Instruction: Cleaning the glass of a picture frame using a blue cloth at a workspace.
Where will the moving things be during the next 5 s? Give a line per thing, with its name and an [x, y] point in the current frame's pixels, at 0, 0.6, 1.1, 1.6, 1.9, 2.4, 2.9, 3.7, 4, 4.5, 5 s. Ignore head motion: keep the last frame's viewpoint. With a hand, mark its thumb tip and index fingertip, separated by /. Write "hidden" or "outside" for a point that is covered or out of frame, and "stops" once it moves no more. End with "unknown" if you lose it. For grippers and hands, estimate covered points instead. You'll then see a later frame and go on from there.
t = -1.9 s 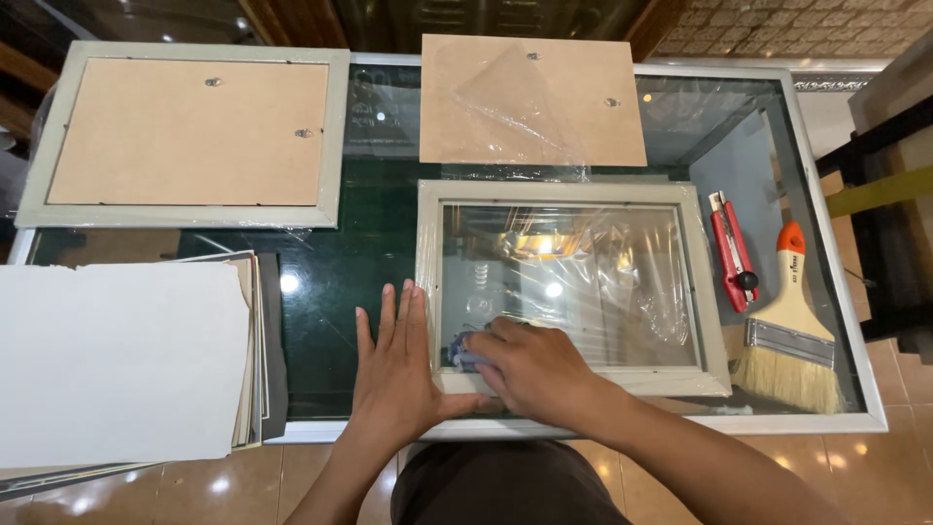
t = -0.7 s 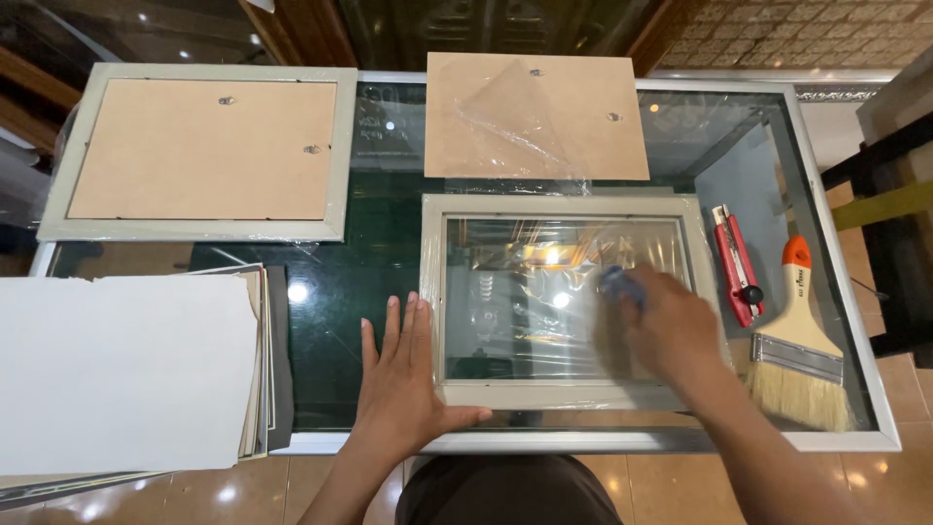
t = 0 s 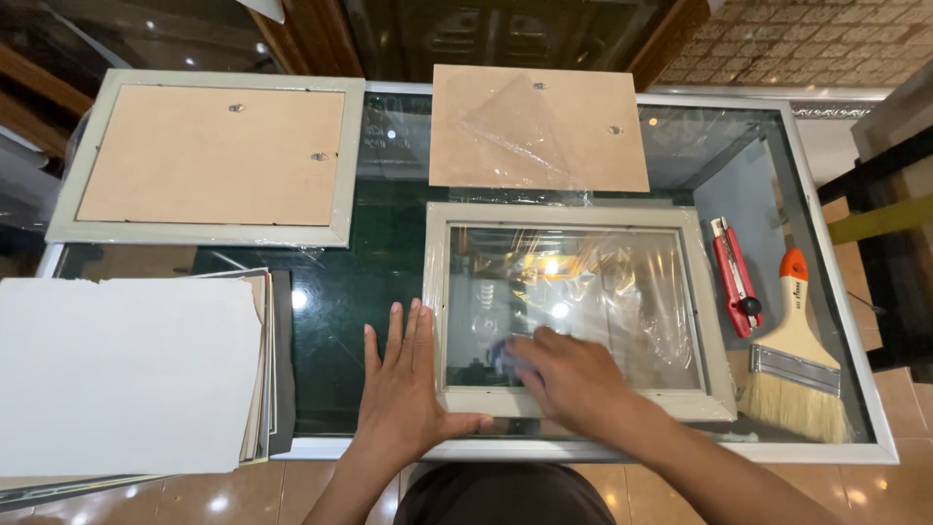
blue cloth: [506, 357] [559, 343] [596, 242] [643, 262] [643, 285] [529, 367] [666, 342] [663, 290] [516, 290] [667, 246] [453, 230]
right hand: [523, 373]/[508, 349] [565, 354]/[554, 340] [601, 248]/[598, 231] [646, 268]/[640, 254] [646, 291]/[640, 275] [545, 374]/[527, 356] [676, 348]/[661, 328] [669, 298]/[682, 284] [519, 302]/[529, 280] [674, 255]/[683, 247] [464, 238]/[466, 224]

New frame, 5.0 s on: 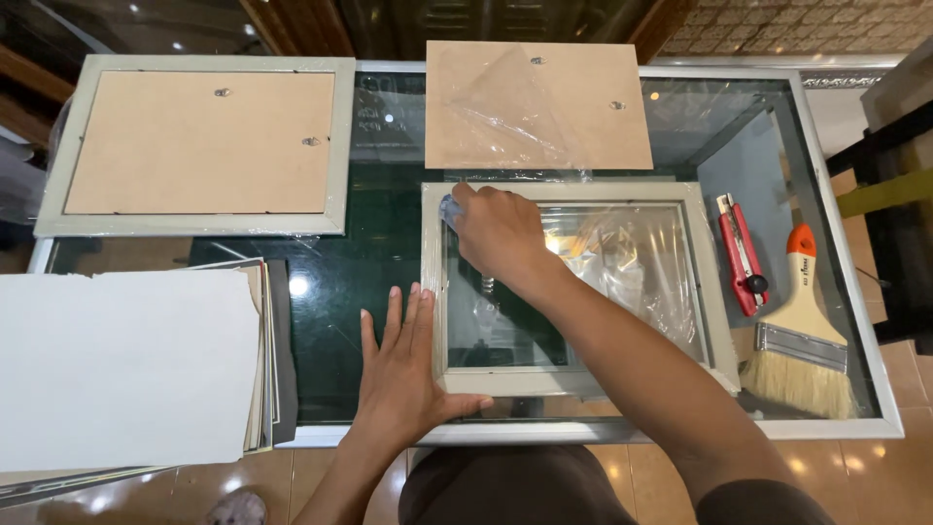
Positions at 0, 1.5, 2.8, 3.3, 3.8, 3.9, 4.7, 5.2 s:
blue cloth: [452, 211] [647, 273] [636, 270] [635, 267] [633, 263] [601, 259] [670, 224] [464, 217]
left hand: [491, 405]/[426, 294] [498, 410]/[425, 295] [378, 356]/[379, 299] [379, 114]/[273, 46] [488, 387]/[418, 283] [500, 403]/[430, 295] stops
right hand: [463, 220]/[465, 205] [647, 281]/[660, 275] [641, 281]/[651, 268] [639, 280]/[646, 263] [640, 277]/[651, 256] [599, 273]/[618, 254] [677, 238]/[684, 220] [472, 230]/[469, 209]

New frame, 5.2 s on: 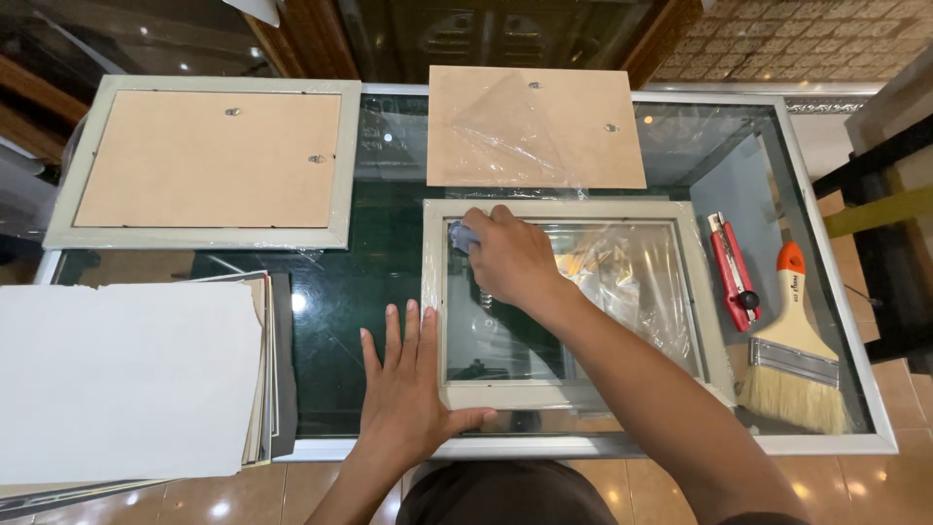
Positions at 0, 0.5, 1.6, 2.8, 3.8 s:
blue cloth: [464, 235] [635, 246] [454, 223] [541, 232] [545, 241]
right hand: [471, 247]/[468, 227] [638, 258]/[639, 239] [469, 229]/[460, 213] [547, 234]/[548, 232] [550, 247]/[544, 235]

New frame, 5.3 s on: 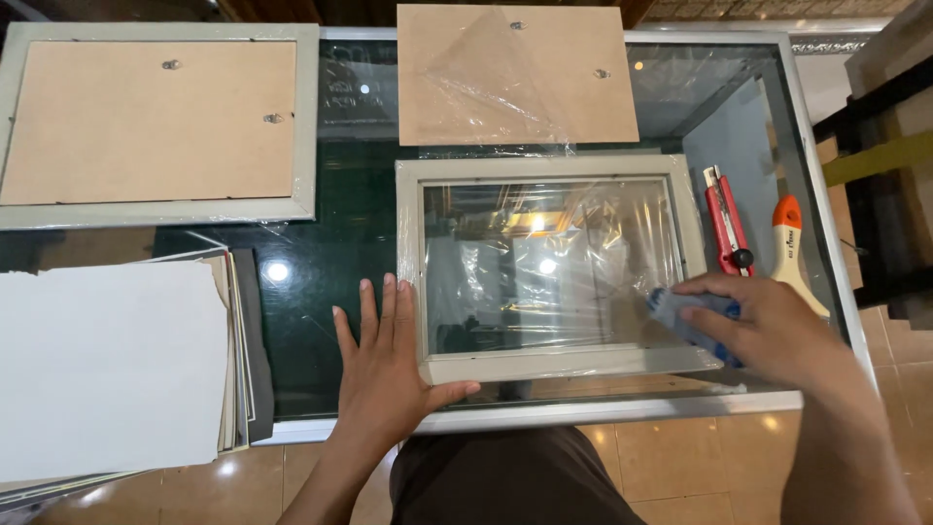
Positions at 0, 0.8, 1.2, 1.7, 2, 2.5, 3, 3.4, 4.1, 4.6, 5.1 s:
blue cloth: [691, 316] [599, 247] [460, 224] [651, 239] [516, 211] [648, 187] [426, 190] [467, 336] [499, 324] [429, 205] [461, 199]
left hand: [479, 386]/[406, 286] [476, 384]/[401, 282] [477, 389]/[406, 286] [477, 386]/[404, 285] [476, 388]/[404, 286] [473, 385]/[403, 286] [478, 388]/[404, 287] [480, 394]/[397, 285] [485, 335]/[484, 342] [425, 197]/[401, 196] [454, 196]/[438, 195]
right hand: [687, 313]/[672, 296] [599, 248]/[607, 209] [480, 265]/[474, 235] [652, 228]/[649, 214] [515, 223]/[530, 201] [649, 205]/[667, 185] [436, 205]/[434, 185] [468, 348]/[456, 324] [515, 345]/[511, 307] [670, 216]/[692, 188] [682, 215]/[683, 189]

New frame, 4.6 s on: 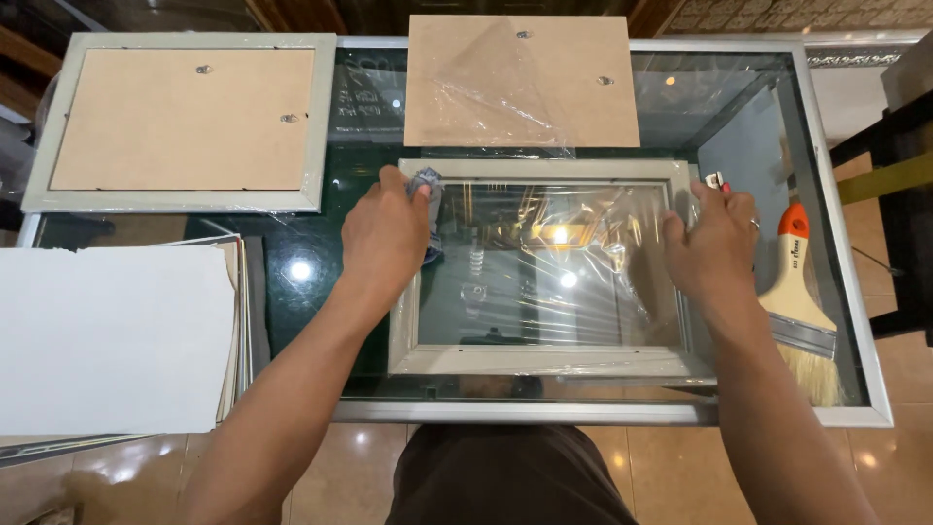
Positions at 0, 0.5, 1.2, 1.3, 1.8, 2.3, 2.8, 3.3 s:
blue cloth: [429, 201] [462, 197] hidden hidden hidden hidden [675, 230] [676, 264]
left hand: [423, 193]/[403, 191] [456, 194]/[441, 192] [570, 202]/[565, 197] [586, 203]/[582, 199] [642, 192]/[646, 192] [657, 190]/[660, 188] [652, 224]/[660, 218] [666, 268]/[671, 250]
right hand: [670, 220]/[695, 193] [686, 219]/[688, 193] [701, 224]/[689, 191] [701, 224]/[689, 192] [687, 222]/[690, 192] [682, 222]/[685, 194] [686, 220]/[687, 191] [673, 219]/[684, 189]

